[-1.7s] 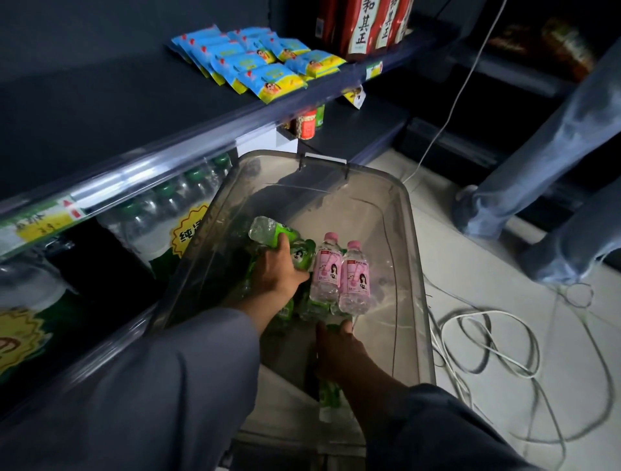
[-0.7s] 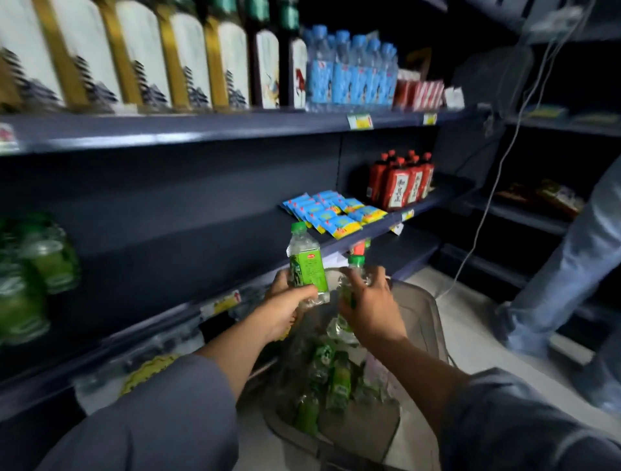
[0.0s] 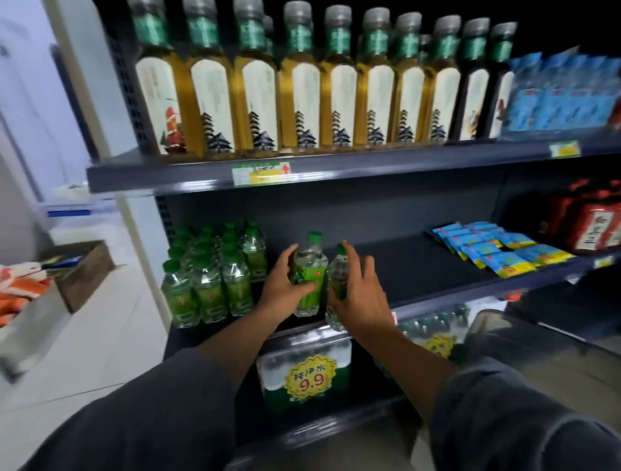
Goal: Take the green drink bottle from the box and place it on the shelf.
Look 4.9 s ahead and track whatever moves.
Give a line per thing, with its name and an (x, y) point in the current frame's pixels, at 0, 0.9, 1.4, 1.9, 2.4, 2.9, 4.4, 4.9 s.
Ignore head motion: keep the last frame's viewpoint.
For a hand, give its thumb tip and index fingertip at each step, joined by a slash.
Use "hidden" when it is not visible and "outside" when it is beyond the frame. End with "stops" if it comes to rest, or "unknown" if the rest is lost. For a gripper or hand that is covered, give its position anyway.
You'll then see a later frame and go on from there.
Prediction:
green drink bottle: (310, 277) (261, 273) (258, 258) (256, 243) (255, 252) hidden hidden hidden
green drink bottle: (338, 286) (281, 280) (267, 278) (261, 277) stops
left hand: (317, 287)/(303, 252) (265, 273)/(253, 260) (245, 257)/(258, 231) (244, 249)/(260, 229) (307, 269)/(317, 256) (434, 326)/(433, 309) (483, 401)/(495, 381) (492, 410)/(492, 395)
right hand: (330, 289)/(346, 242) (273, 294)/(290, 260) (267, 297)/(275, 279) (258, 297)/(270, 281) (338, 308)/(344, 287) (458, 361)/(467, 326) (492, 434)/(507, 412) (491, 444)/(507, 424)

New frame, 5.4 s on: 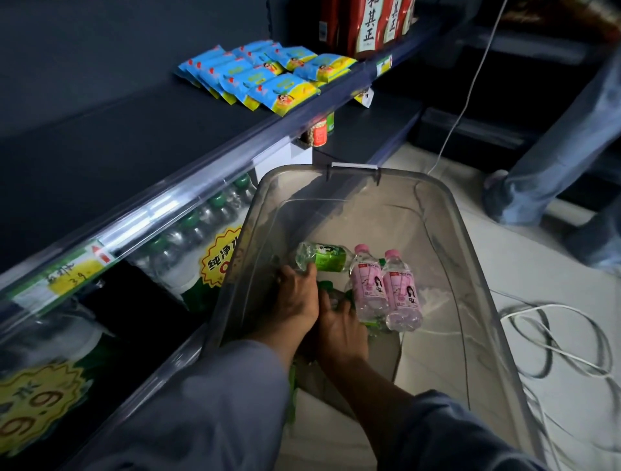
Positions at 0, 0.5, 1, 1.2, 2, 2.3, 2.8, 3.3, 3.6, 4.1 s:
green drink bottle: hidden (305, 319) (317, 251) (285, 215) hidden outside outside outside outside hidden
green drink bottle: (322, 309) (331, 309) (358, 304) (341, 278) hidden outside outside outside outside outside
left hand: (312, 288)/(311, 271) (316, 284)/(305, 256) (346, 268)/(310, 205) (319, 238)/(273, 139) unknown
right hand: (305, 334)/(324, 289) (314, 335)/(324, 282) (333, 334)/(359, 260) (305, 320)/(341, 220) unknown

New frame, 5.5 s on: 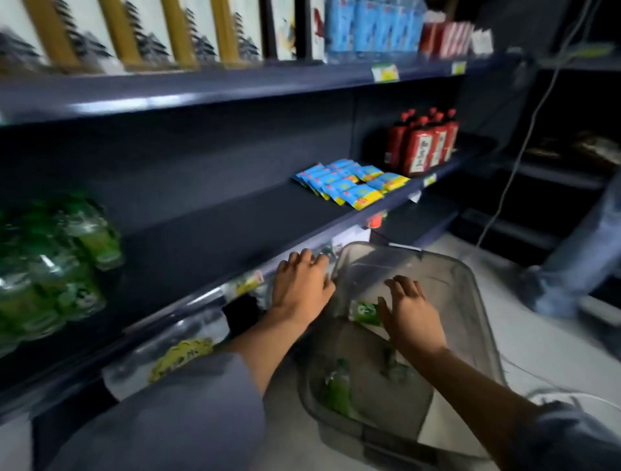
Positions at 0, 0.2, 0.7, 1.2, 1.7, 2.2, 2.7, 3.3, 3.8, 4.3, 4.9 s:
green drink bottle: (337, 388) (337, 388) (337, 388) (342, 389) (347, 391) (353, 392) (370, 341) (205, 275) (76, 256) (85, 255) (79, 215)
green drink bottle: (366, 313) (366, 313) (366, 313) (366, 310) (363, 323) (375, 315) (398, 300) (267, 257) (153, 259) (127, 262) (109, 260)
left hand: (329, 279)/(324, 262) (368, 303)/(366, 287) (371, 338)/(362, 325) (362, 367)/(357, 371) (356, 359)/(355, 355) (363, 358)/(359, 354) (368, 307)/(373, 312) (235, 232)/(225, 220) (103, 219)/(91, 204) (97, 222)/(82, 214) (101, 211)/(87, 210)
right hand: (381, 307)/(389, 289) (405, 309)/(411, 296) (382, 318)/(386, 298) (371, 330)/(374, 299) (360, 319)/(367, 314) (367, 320)/(366, 295) (388, 319)/(412, 265) (252, 281)/(275, 230) (139, 272)/(163, 224) (117, 291)/(137, 232) (107, 287)/(125, 266)

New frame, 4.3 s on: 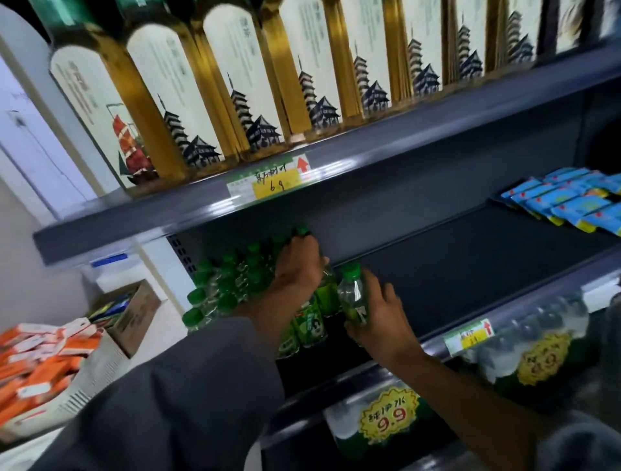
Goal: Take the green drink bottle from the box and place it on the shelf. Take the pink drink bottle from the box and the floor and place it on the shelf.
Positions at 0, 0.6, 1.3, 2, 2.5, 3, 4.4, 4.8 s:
green drink bottle: (327, 291) (317, 253) hidden hidden hidden hidden hidden hidden
green drink bottle: (354, 299) (333, 294) (334, 301) stops
left hand: (326, 258)/(314, 250) (326, 247)/(313, 245) (328, 250)/(325, 238) outside outside outside outside outside
right hand: (345, 327)/(361, 269) (330, 319)/(343, 299) (364, 323)/(377, 287) outside outside outside outside outside

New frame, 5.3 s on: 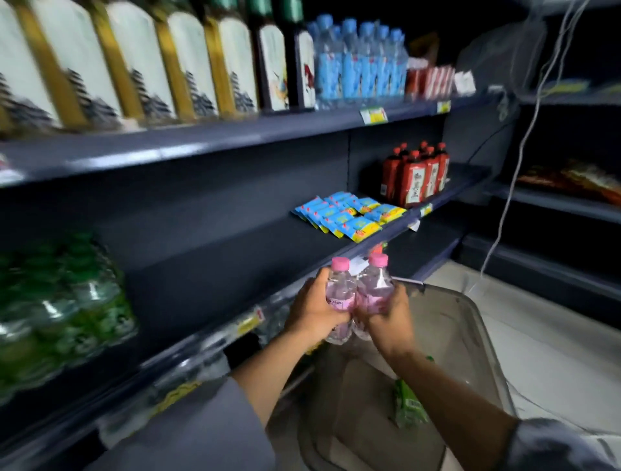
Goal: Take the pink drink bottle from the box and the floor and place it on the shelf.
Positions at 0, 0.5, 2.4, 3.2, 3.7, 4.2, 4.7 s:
pink drink bottle: (340, 299) (194, 277) hidden (152, 250) hidden hidden hidden
pink drink bottle: (375, 294) (233, 267) (153, 256) (138, 263) (134, 269) (135, 269) (126, 259)
left hand: (352, 318)/(342, 277) (218, 290)/(196, 258) (141, 218)/(141, 220) (126, 224)/(118, 220) (121, 228)/(107, 223) (133, 222)/(124, 226) (189, 223)/(178, 210)
right hand: (352, 305)/(377, 285) (219, 289)/(242, 256) (144, 279)/(172, 267) (139, 283)/(157, 266) (142, 288)/(149, 263) (153, 288)/(158, 259) (219, 259)/(232, 244)

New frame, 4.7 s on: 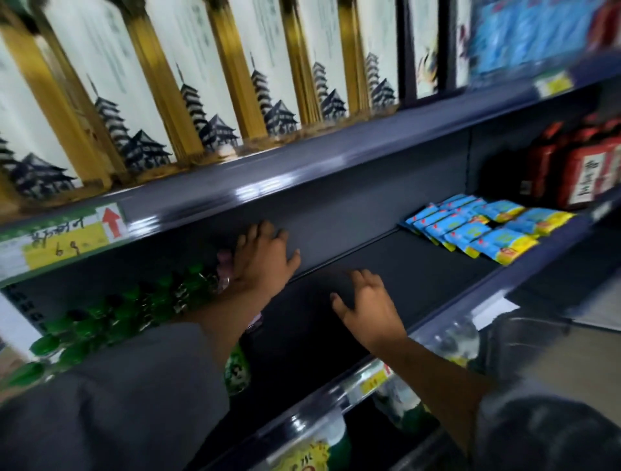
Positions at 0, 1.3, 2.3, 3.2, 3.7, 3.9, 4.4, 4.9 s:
green drink bottle: hidden outside outside (403, 340) (252, 335) (251, 338) (242, 324) (236, 293)
green drink bottle: hidden outside outside (457, 335) (283, 330) (277, 333) (264, 340) (252, 332)
left hand: (298, 251)/(284, 236) outside/(615, 460) outside/(574, 425) (413, 352)/(403, 280) (257, 338)/(256, 280) (249, 332)/(250, 281) (239, 315)/(239, 274) (232, 295)/(242, 266)
right hand: (334, 295)/(347, 274) outside outside (426, 358)/(476, 300) (271, 345)/(301, 297) (266, 349)/(291, 304) (263, 363)/(273, 305) (270, 354)/(255, 300)

